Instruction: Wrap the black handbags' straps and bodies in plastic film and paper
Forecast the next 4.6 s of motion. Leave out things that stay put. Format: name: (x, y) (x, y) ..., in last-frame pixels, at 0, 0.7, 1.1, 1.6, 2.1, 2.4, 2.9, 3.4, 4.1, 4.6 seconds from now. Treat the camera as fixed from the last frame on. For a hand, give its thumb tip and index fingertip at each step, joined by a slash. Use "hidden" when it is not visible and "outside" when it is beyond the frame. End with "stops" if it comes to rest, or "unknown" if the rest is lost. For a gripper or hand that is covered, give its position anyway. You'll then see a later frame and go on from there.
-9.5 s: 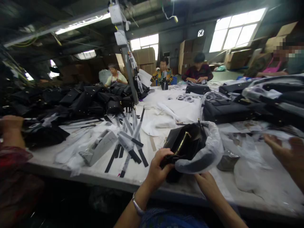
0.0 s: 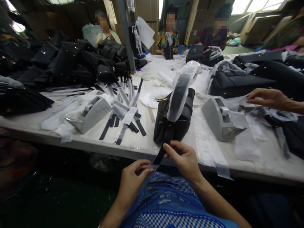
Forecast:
clear plastic sleeve: (149, 174) (164, 147) (162, 144) (160, 147) (162, 137) (160, 142) (159, 151) (159, 140) hidden hidden
piece of clear tape: hidden hidden hidden hidden hidden hidden hidden hidden (240, 121) (239, 142)
left hand: (152, 168)/(150, 163) (163, 134)/(161, 132) (158, 128)/(158, 126) (160, 139)/(160, 137) (160, 143)/(163, 135) (159, 153)/(165, 145) (160, 141)/(161, 141) (161, 143)/(155, 139) unknown
right hand: (164, 146)/(163, 148) (172, 138)/(167, 138) (164, 132)/(164, 139) (163, 131)/(164, 141) (167, 127)/(165, 142) (163, 130)/(166, 145) (163, 130)/(167, 144) (232, 115)/(230, 115) (255, 123)/(244, 126) (241, 137)/(237, 141)

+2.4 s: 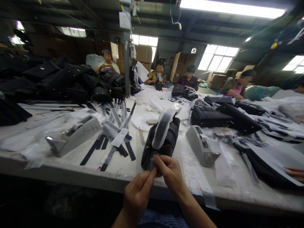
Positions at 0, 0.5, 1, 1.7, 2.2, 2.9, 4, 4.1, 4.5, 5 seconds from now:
black handbag: (161, 143) (162, 142) (161, 143) hidden hidden (162, 142) (161, 142) (161, 142) (161, 144) (168, 150)
clear plastic sleeve: (152, 167) (150, 177) (149, 165) hidden hidden (150, 168) (154, 169) (155, 169) (156, 169) (178, 177)
piece of clear tape: hidden hidden hidden (215, 147) (217, 167) (153, 165) (154, 167) (155, 167) (156, 166) hidden
left hand: (150, 180)/(157, 169) (151, 165)/(152, 165) (152, 168)/(145, 164) unknown
right hand: (155, 154)/(157, 170) (154, 154)/(158, 170) (209, 142)/(207, 141) (224, 150)/(218, 152) (218, 162)/(216, 166) (153, 163)/(154, 172) (152, 173)/(146, 167) (152, 182)/(145, 169) (162, 159)/(154, 171) (186, 62)/(180, 84)

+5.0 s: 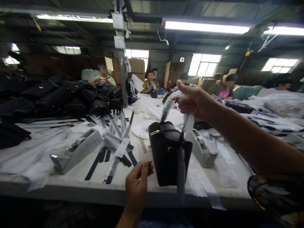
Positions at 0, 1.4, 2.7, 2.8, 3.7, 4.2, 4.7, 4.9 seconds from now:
black handbag: (170, 154) (175, 147) (176, 146) (175, 147) (174, 144) (174, 145) stops
clear plastic sleeve: (122, 148) (123, 146) (148, 175) (147, 183) (135, 220) (138, 217) (157, 177) (156, 177)
left hand: (149, 163)/(151, 162) (125, 142)/(120, 142) (152, 170)/(148, 165) (152, 169)/(150, 167) (142, 203)/(139, 203) (145, 194)/(145, 195) (160, 160)/(159, 161) (158, 157)/(157, 157)
right hand: (176, 80)/(173, 97) (159, 165)/(155, 175) (160, 166)/(162, 182) (159, 167)/(163, 184) (156, 163)/(151, 163) (156, 165)/(151, 169) (164, 165)/(161, 170) (160, 161)/(159, 169)

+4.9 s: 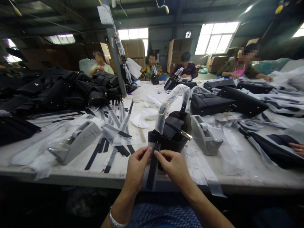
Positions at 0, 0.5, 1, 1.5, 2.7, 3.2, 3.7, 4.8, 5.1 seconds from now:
black handbag: (170, 136) (168, 135) (166, 138) (168, 139) (168, 141) (168, 142) (168, 143) (169, 139) (169, 139)
clear plastic sleeve: (152, 168) (150, 164) (152, 161) (149, 172) (153, 157) (153, 158) (153, 158) (156, 162) (157, 164)
piece of clear tape: hidden hidden hidden hidden hidden (219, 134) (203, 158) (157, 160) (158, 161)
left hand: (152, 149)/(152, 148) (151, 155)/(152, 155) (150, 164)/(156, 155) (139, 166)/(141, 160) (156, 163)/(149, 160) unknown
right hand: (155, 152)/(155, 161) (154, 148)/(157, 162) (154, 149)/(156, 165) (155, 149)/(162, 165) (211, 130)/(212, 134) (228, 137)/(220, 141) (205, 155)/(203, 160) (156, 162)/(151, 162) (155, 163)/(151, 163)

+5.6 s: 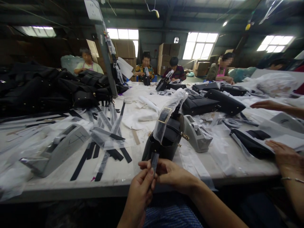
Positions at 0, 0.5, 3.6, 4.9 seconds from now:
black handbag: (164, 139) (164, 141) (170, 121) (179, 138)
clear plastic sleeve: (154, 165) (155, 164) hidden (168, 158)
coiled strap wrapped in plastic: hidden hidden (195, 78) (180, 97)
left hand: (154, 168)/(156, 177) (154, 169)/(156, 183) (153, 106)/(152, 112) (179, 98)/(173, 101)
right hand: (154, 184)/(143, 167) (158, 162)/(152, 173) (195, 78)/(195, 80) (176, 93)/(173, 98)

